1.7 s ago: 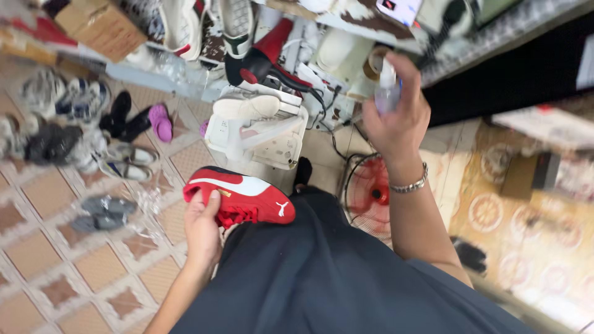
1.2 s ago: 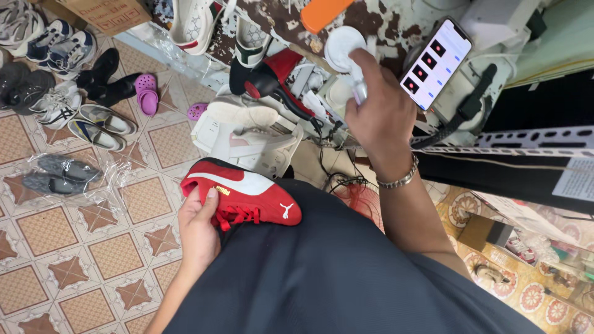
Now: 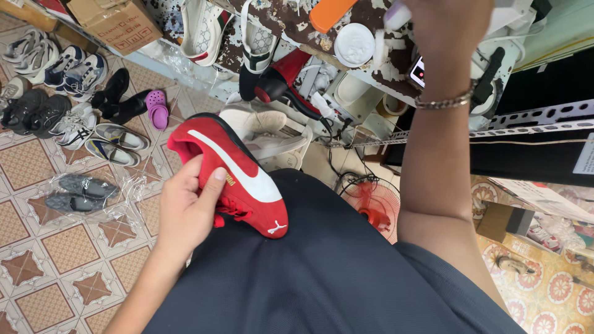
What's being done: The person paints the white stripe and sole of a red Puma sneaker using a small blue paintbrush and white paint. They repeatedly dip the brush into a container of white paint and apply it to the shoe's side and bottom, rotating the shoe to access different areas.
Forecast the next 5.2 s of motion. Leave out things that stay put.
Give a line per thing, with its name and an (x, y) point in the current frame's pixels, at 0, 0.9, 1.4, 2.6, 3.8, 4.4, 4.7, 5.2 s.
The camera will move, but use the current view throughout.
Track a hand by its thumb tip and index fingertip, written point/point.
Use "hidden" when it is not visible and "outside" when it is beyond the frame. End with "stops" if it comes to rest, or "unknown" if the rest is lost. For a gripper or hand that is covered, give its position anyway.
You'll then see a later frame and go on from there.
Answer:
red Puma sneaker: (232, 176) (241, 169) (235, 171) (236, 171) (245, 171) stops
small blue paintbrush: hidden (428, 63) (389, 52) (391, 44) (386, 43) (392, 40) (399, 36) (396, 34)
left hand: (221, 170)/(228, 157) (235, 163)/(238, 153) (228, 164)/(233, 153) (230, 167)/(233, 154) (248, 176)/(244, 165) (245, 173)/(242, 162) stops

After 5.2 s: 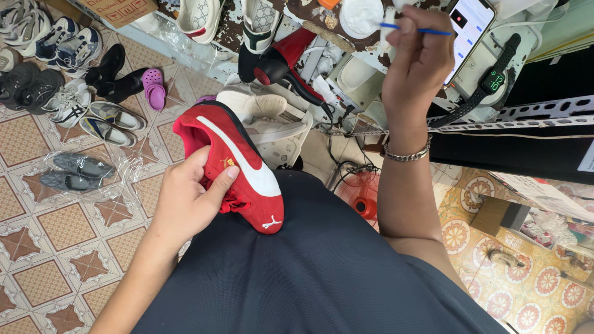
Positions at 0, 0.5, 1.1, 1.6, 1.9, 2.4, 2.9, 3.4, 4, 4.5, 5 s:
small blue paintbrush: (408, 29) (406, 30) (434, 49) (335, 177) (329, 183) (326, 184) (333, 181) (328, 183) (322, 187) stops
left hand: (234, 170)/(232, 155) (235, 170)/(232, 156) (223, 158)/(236, 156) (232, 161)/(232, 157) (237, 160)/(233, 160) (233, 160)/(229, 164) (235, 158)/(227, 165) (235, 158)/(226, 168) (236, 160)/(226, 167) (234, 159)/(228, 164) (233, 160)/(230, 160)
right hand: (405, 15)/(402, 8) (409, 12)/(407, 4) (445, 40)/(435, 32) (335, 173)/(348, 167) (325, 178)/(337, 174) (318, 179)/(333, 175) (325, 176)/(340, 171) (320, 179)/(335, 176) (311, 178)/(328, 175) (317, 182)/(332, 178) (312, 176)/(329, 173)

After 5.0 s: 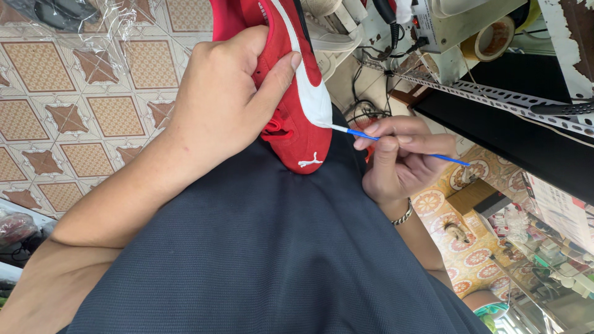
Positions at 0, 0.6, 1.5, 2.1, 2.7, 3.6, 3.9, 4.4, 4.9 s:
small blue paintbrush: (397, 145) (400, 146) (405, 145) (413, 152) (411, 149) (411, 152) (414, 155) (417, 153) (407, 153)
right hand: (391, 125)/(416, 130) (398, 127)/(423, 131) (401, 131)/(424, 138) (409, 129)/(435, 136) (411, 129)/(441, 134) (400, 144)/(424, 147) (404, 147)/(429, 148) (409, 136)/(436, 138) (398, 148)/(422, 148)

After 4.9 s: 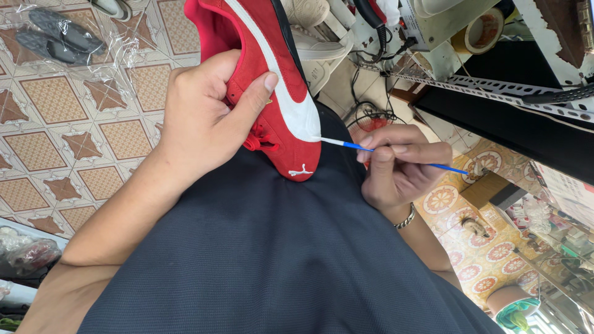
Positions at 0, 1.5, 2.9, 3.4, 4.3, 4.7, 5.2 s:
red Puma sneaker: (268, 87) (264, 88) (251, 81) (267, 71) (274, 92) (271, 92) (268, 92)
small blue paintbrush: (390, 155) (384, 156) outside (538, 181) (515, 201) (530, 202) (546, 192)
left hand: (272, 78)/(268, 73) (267, 82)/(266, 77) (265, 124)/(277, 92) (314, 147)/(312, 111) (312, 165)/(326, 116) (307, 160)/(323, 120) (306, 158)/(321, 120)
right hand: (380, 151)/(405, 148) (378, 149)/(404, 153) outside (542, 183)/(581, 184) (509, 191)/(558, 193) (512, 190)/(568, 195) (523, 168)/(581, 190)

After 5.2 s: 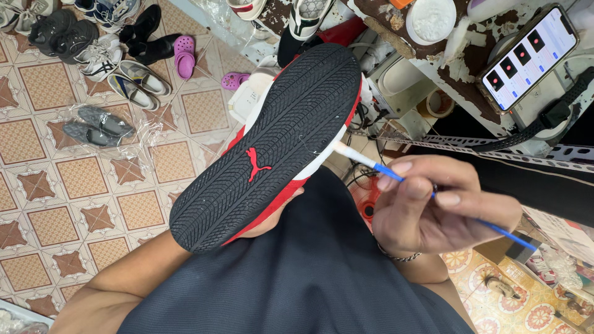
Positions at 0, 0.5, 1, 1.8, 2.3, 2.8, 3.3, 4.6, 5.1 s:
small blue paintbrush: (434, 197) (436, 196) (439, 197) (429, 200) (445, 197) (447, 186) (424, 189) (412, 210) (419, 186)
right hand: (415, 182)/(456, 194) (417, 179)/(459, 190) (422, 179)/(461, 191) (409, 182)/(450, 192) (426, 177)/(466, 187) (430, 170)/(465, 184) (406, 178)/(445, 186) (394, 187)/(435, 200) (392, 169)/(429, 184)

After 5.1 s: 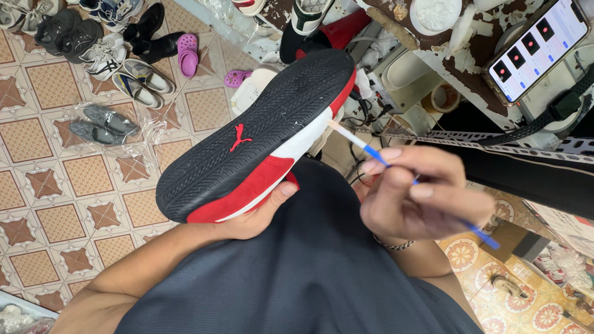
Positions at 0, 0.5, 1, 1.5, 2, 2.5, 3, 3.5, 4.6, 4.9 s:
red Puma sneaker: (258, 142) (255, 143) (256, 144) (258, 144) (258, 145) (259, 145) (199, 100) (197, 128) (231, 146) (229, 149)
small blue paintbrush: (414, 185) (386, 197) (376, 193) (380, 189) (383, 186) (402, 169) (440, 140) (491, 105) outside (502, 5)
left hand: (293, 191)/(290, 166) (290, 188)/(289, 185) (289, 187)/(292, 161) (291, 188)/(293, 163) (296, 188)/(292, 190) (293, 187)/(293, 167) (214, 114)/(193, 89) (202, 132)/(193, 108) (228, 152)/(219, 144) (227, 155)/(219, 148)
right hand: (387, 167)/(425, 182) (361, 182)/(395, 193) (351, 179)/(380, 190) (358, 173)/(387, 185) (361, 173)/(393, 182) (381, 150)/(409, 167) (440, 125)/(460, 137) (488, 82)/(504, 92) outside outside

